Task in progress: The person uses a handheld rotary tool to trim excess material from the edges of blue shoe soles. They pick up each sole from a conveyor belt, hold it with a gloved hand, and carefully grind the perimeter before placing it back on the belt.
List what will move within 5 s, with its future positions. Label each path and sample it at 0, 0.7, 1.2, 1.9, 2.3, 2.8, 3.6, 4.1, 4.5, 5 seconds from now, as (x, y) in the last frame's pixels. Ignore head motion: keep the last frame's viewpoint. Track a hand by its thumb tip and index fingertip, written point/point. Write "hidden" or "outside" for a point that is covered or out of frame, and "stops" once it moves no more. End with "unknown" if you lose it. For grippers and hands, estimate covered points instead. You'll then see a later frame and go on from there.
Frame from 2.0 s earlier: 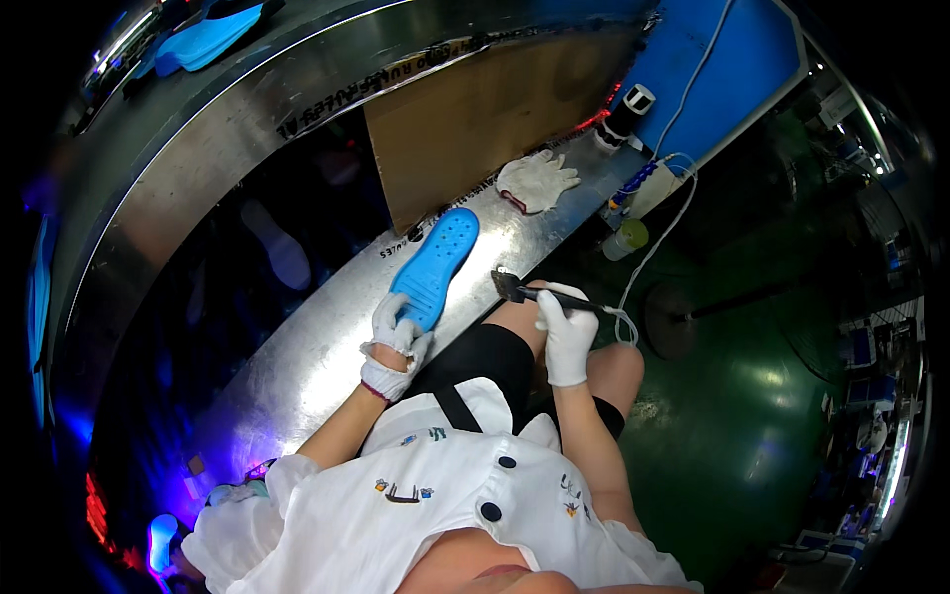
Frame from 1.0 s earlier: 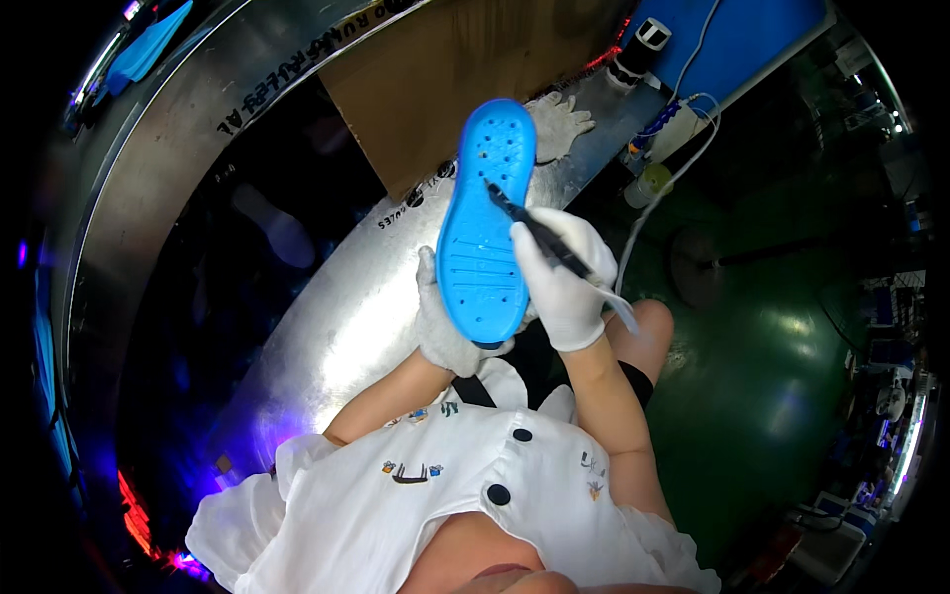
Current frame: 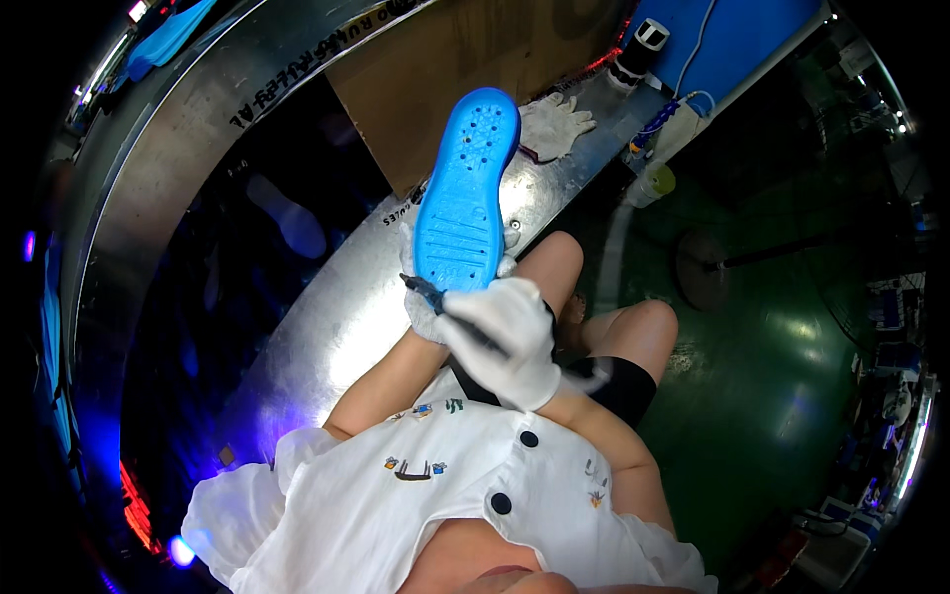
black brush tool with hose: (463, 322) (485, 306) (508, 299) (551, 305) (549, 324) (564, 313) (549, 285) (496, 284) (522, 254) (538, 216)
blue shoe sole: (468, 193) (496, 206) (521, 241) (506, 222) (489, 186) (252, 117) (128, 78) stops
blue shoe sole: hidden hidden hidden hidden hidden hidden hidden (50, 306) (150, 282) (446, 256)
left hand: (399, 221)/(483, 203) (399, 196)/(482, 196) (466, 190)/(494, 219) (447, 164)/(470, 176) (395, 151)/(464, 181) (137, 219)/(277, 99) outside unknown
right hand: (461, 305)/(465, 287) (480, 309)/(482, 298) (495, 317)/(488, 298) (525, 319)/(518, 297) (528, 317)/(525, 291) (541, 330)/(550, 298) (532, 289)/(539, 267) (480, 291)/(481, 271) (509, 255)/(511, 240) (512, 222)/(523, 213)

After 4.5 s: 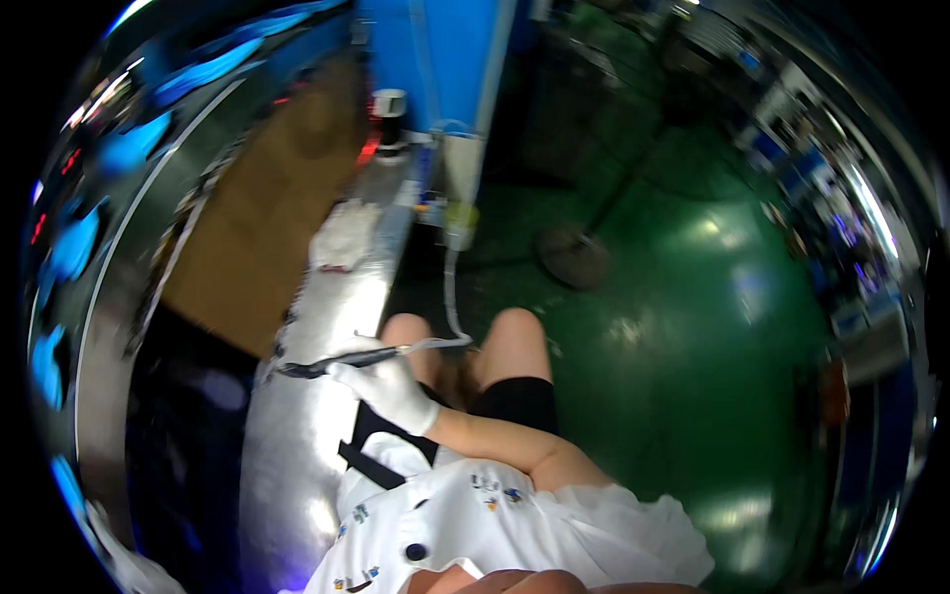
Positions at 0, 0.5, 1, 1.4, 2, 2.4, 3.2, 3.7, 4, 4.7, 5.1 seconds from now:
black brush tool with hose: (344, 361) (350, 324) (341, 311) (313, 337) (377, 408) (332, 398) (350, 394) (348, 446) (352, 449) (379, 448) (384, 440)
blue shoe sole: (136, 485) (298, 386) (293, 374) (282, 405) (330, 330) (327, 334) (309, 326) (386, 357) (390, 359) (371, 356) (346, 356)
right hand: (334, 368)/(332, 355) (334, 340)/(338, 329) (326, 332)/(331, 332) (346, 350)/(349, 347) (352, 414)/(347, 396) (326, 395)/(325, 388) (334, 405)/(330, 398) (340, 465)/(325, 453) (351, 460)/(330, 451) (374, 453)/(353, 442) (382, 437)/(358, 428)

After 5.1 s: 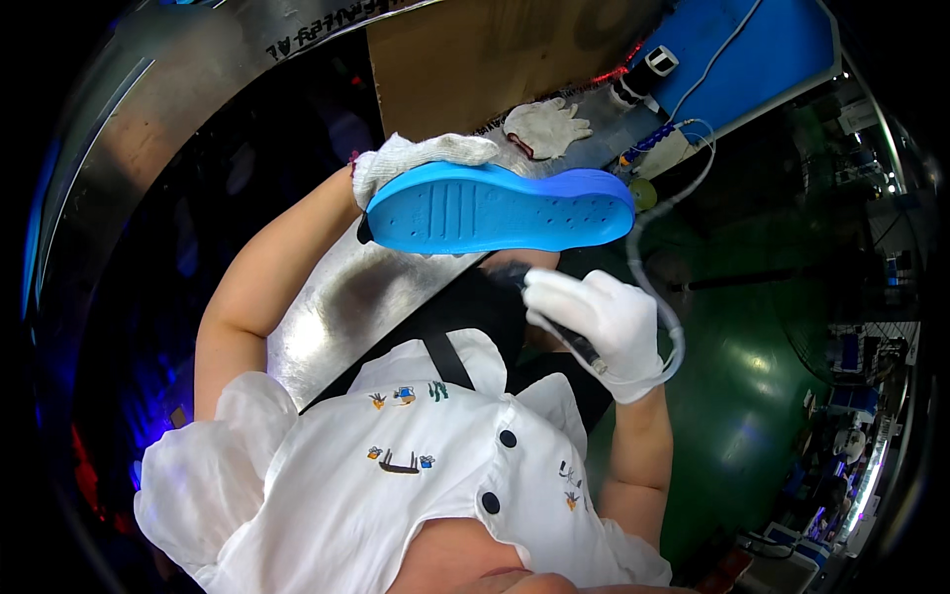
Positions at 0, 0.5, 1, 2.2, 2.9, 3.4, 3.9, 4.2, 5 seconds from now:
black brush tool with hose: (552, 315) (507, 309) (552, 298) (567, 250) (501, 279) (447, 288) (506, 263) (493, 279) (493, 295)
blue shoe sole: (499, 209) (526, 210) (292, 71) outside stops
blue shoe sole: hidden hidden hidden (404, 185) (451, 220) (461, 187) (446, 183) (457, 180) (517, 228)
left hand: (483, 146)/(495, 162) (497, 141)/(507, 160) (188, 43)/outside (415, 285)/(416, 285) (415, 214)/(463, 213) (403, 206)/(480, 206) (388, 185)/(470, 179) (387, 169)/(480, 172) (479, 169)/(500, 186)
right hand: (544, 310)/(541, 289) (486, 308)/(484, 283) (524, 320)/(537, 281) (562, 249)/(567, 239) (467, 268)/(473, 261) (449, 275)/(448, 257) (480, 253)/(492, 243) (469, 273)/(481, 258) (478, 302)/(473, 280)

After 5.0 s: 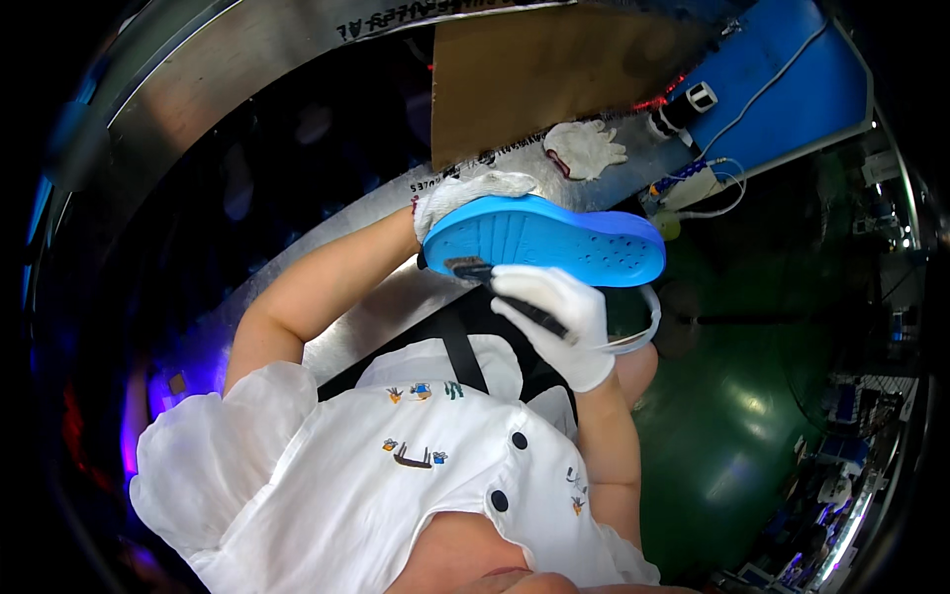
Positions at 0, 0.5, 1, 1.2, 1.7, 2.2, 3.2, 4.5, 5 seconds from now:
black brush tool with hose: (520, 301) (550, 305) (567, 309) (591, 327) (599, 291) (569, 271) (609, 259) (535, 276) (467, 315)
blue shoe sole: (542, 242) (538, 243) (528, 222) (518, 208) (407, 137) outside stops
blue shoe sole: hidden hidden hidden hidden hidden hidden (473, 174) (482, 193) (474, 182)
left hand: (519, 180)/(536, 199) (545, 184)/(554, 197) (514, 154)/(531, 179) (494, 131)/(519, 178) (273, 107)/(410, 115) (128, 75)/(154, 46) (475, 291)/(475, 286) (418, 214)/(501, 222) (417, 201)/(507, 204)
right hand: (503, 307)/(503, 284) (532, 304)/(533, 287) (551, 312)/(555, 290) (561, 313)/(564, 296) (566, 299)/(587, 274) (541, 280)/(555, 253) (606, 258)/(610, 249) (506, 260)/(512, 248) (458, 309)/(465, 296)

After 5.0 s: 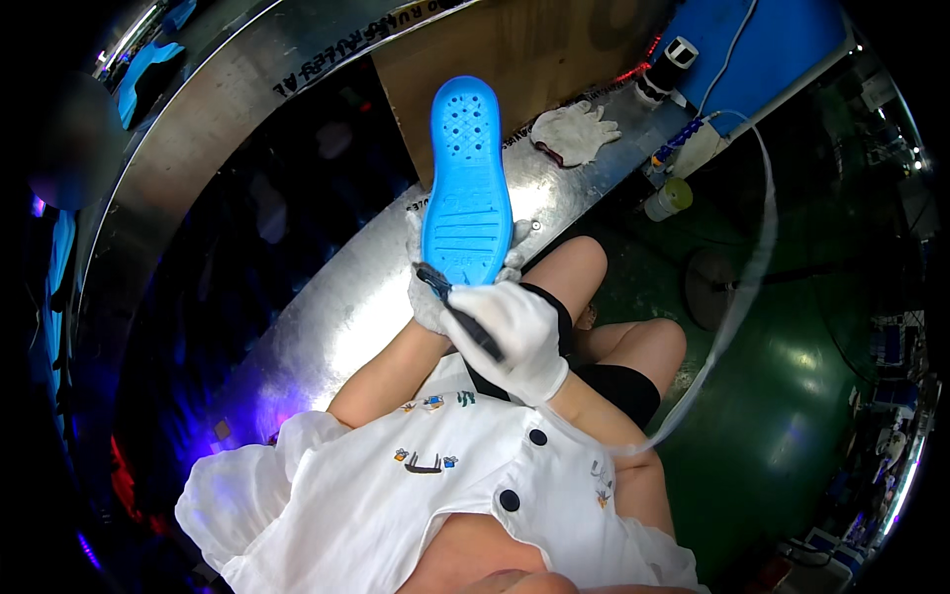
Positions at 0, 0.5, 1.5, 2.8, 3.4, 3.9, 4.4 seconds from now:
black brush tool with hose: (465, 318) (477, 314) (508, 312) (639, 242) (647, 277) (494, 424) (670, 392)
blue shoe sole: (466, 186) (502, 187) (533, 237) (455, 173) (299, 183) (119, 58) hidden
blue shoe sole: hidden hidden hidden hidden hidden (59, 217) (117, 189)
left hand: (406, 215)/(496, 200) (423, 173)/(498, 177) (476, 190)/(501, 207) (454, 251)/(487, 187) (176, 311)/(336, 165) unknown
right hand: (455, 314)/(460, 299) (468, 315)/(465, 298) (496, 319)/(491, 303) (618, 237)/(628, 219) (634, 273)/(639, 251) (533, 436)/(535, 452) (638, 403)/(666, 392)

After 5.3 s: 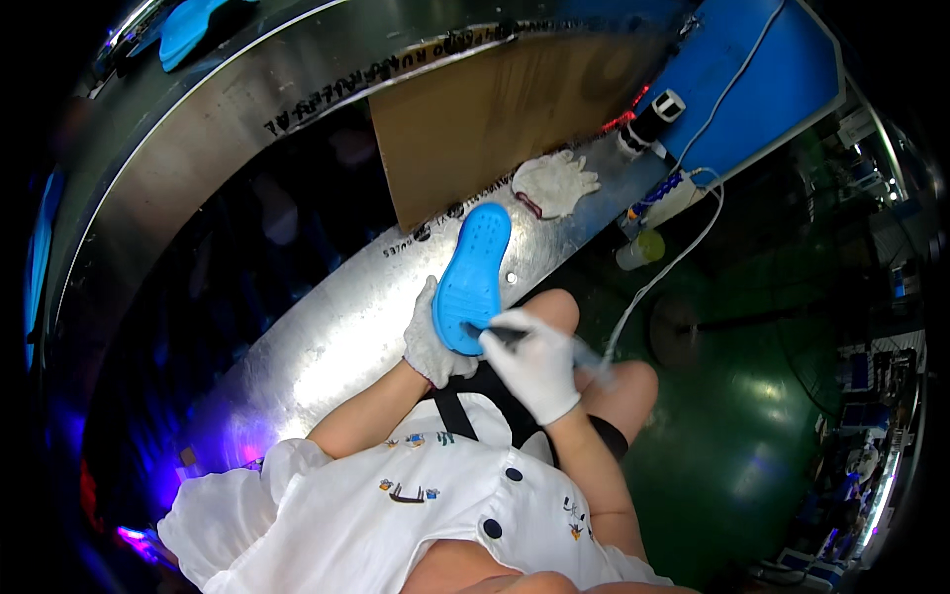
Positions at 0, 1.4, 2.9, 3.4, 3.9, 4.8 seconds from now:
black brush tool with hose: (527, 342) (485, 364) (513, 404) (540, 420) (518, 394) (573, 331)
blue shoe sole: (472, 278) (467, 241) (493, 290) (431, 259) (101, 121) (101, 121)
left hand: (428, 281)/(480, 281) (393, 240)/(493, 237) (460, 225)/(477, 247) (311, 243)/(383, 236) (61, 265)/(88, 190) (458, 374)/(451, 367)
right hand: (486, 323)/(495, 313) (469, 356)/(478, 343) (521, 401)/(506, 384) (521, 411)/(519, 399) (492, 399)/(500, 381) (564, 329)/(569, 318)

